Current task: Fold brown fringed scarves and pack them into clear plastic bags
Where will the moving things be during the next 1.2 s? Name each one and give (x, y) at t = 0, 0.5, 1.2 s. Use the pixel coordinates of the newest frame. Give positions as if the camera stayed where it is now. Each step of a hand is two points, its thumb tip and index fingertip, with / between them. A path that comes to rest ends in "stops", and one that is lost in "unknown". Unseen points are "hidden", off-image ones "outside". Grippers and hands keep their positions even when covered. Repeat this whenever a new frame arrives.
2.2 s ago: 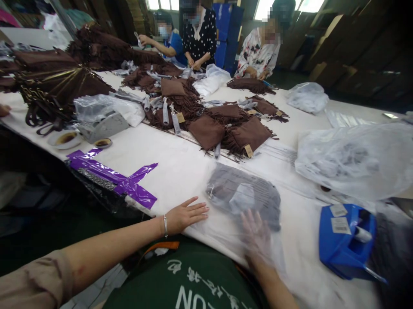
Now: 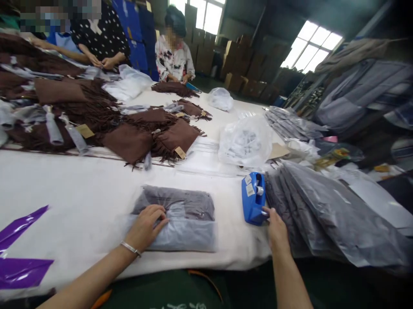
strip of clear tape: hidden (268, 217) (209, 227)

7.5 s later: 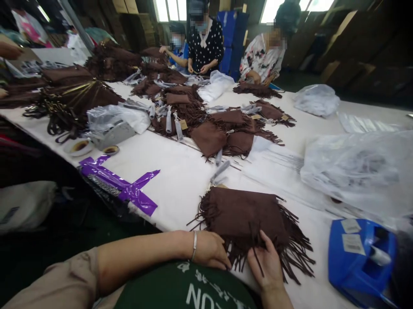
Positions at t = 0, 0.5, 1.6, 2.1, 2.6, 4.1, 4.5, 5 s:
brown fringed scarf with tag: (245, 219) (250, 224) (269, 229) (283, 209) (275, 188) (255, 235) (252, 234) (232, 216)
left hand: (226, 266)/(234, 262) (247, 203)/(245, 196) (236, 221)/(250, 203) (229, 178)/(236, 174) (215, 174)/(232, 176) (208, 189)/(203, 186) (193, 187)/(190, 188) (170, 214)/(167, 216)
right hand: (259, 230)/(252, 223) (262, 238)/(263, 232) (295, 224)/(286, 220) unknown

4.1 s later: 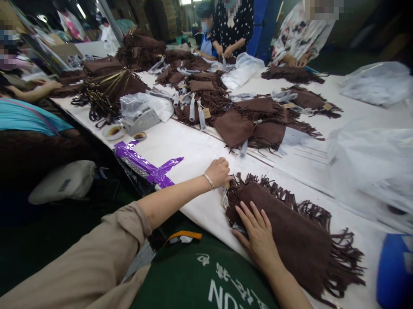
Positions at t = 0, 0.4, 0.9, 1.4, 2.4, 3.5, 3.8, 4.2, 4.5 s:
brown fringed scarf with tag: (287, 233) (285, 233) (262, 210) (278, 227) (286, 234) (284, 228) (281, 228) (285, 233) (290, 237)
left hand: (234, 179)/(228, 176) (218, 175)/(214, 176) (195, 199)/(192, 201) (194, 193)/(193, 195) (236, 175)/(233, 179) (225, 212)/(231, 222) (246, 209)/(247, 204) (238, 185)/(245, 183) (266, 220)/(267, 201)
right hand: (237, 229)/(238, 209) (237, 230)/(238, 209) (215, 182)/(222, 168) (231, 246)/(220, 253) (256, 236)/(257, 217) (261, 236)/(248, 215) (264, 247)/(248, 222) (260, 249)/(244, 223) (251, 250)/(247, 229)

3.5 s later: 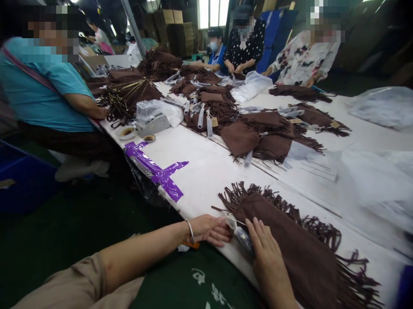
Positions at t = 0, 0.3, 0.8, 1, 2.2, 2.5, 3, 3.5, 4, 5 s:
brown fringed scarf with tag: (287, 242) (284, 242) (288, 249) (294, 254) (294, 248) (297, 250) (284, 240) (292, 251) (290, 245) (290, 248)
left hand: (227, 219)/(232, 231) (248, 218)/(249, 213) (241, 193)/(249, 192) (268, 232)/(270, 212) (304, 293)/(333, 305) (301, 297)/outside outside (247, 187)/(243, 194) (274, 186)/(275, 202) (270, 258)/(290, 249)
right hand: (262, 249)/(250, 225) (265, 261)/(249, 232) (261, 263)/(245, 233) (251, 264)/(248, 239) outside/(358, 300) outside/(367, 281) (308, 258)/(316, 241) outside/(377, 306) (340, 230)/(317, 230) (293, 287)/(285, 256)

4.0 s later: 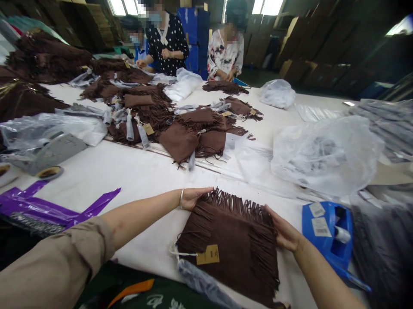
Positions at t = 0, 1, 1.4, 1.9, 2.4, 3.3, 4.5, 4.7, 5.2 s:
brown fringed scarf with tag: (232, 245) (231, 249) (237, 258) (230, 227) (223, 221) (221, 243) (227, 248) stops
clear plastic bag: (261, 165) (261, 165) (261, 165) (259, 169) (252, 166) (262, 178) (264, 182) stops
left hand: (213, 189)/(217, 204) (213, 276)/(231, 252) (222, 296)/(232, 280) (260, 182)/(255, 172) (237, 165)/(235, 171) (212, 193)/(202, 200) (209, 251)/(214, 226) (206, 248)/(211, 227) (208, 229)/(214, 211)
right hand: (264, 208)/(251, 216) (239, 289)/(229, 260) (262, 241)/(257, 218) (226, 236)/(226, 223) unknown

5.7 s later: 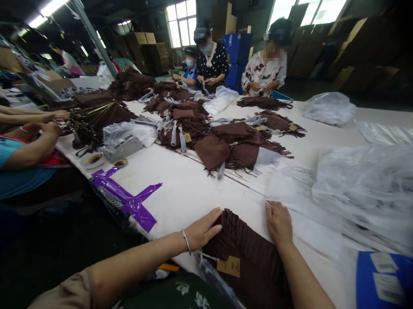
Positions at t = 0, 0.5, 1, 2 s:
brown fringed scarf with tag: (247, 262) (248, 261) (251, 259) (243, 243)
clear plastic bag: (302, 206) (302, 206) (304, 206) (275, 192)
left hand: (220, 228)/(221, 212) (228, 267)/(236, 240) (230, 271)/(245, 257) (244, 179)/(244, 178)
right hand: (267, 207)/(267, 203) (267, 207)/(266, 203) (271, 205)/(269, 203) (308, 197)/(298, 196)

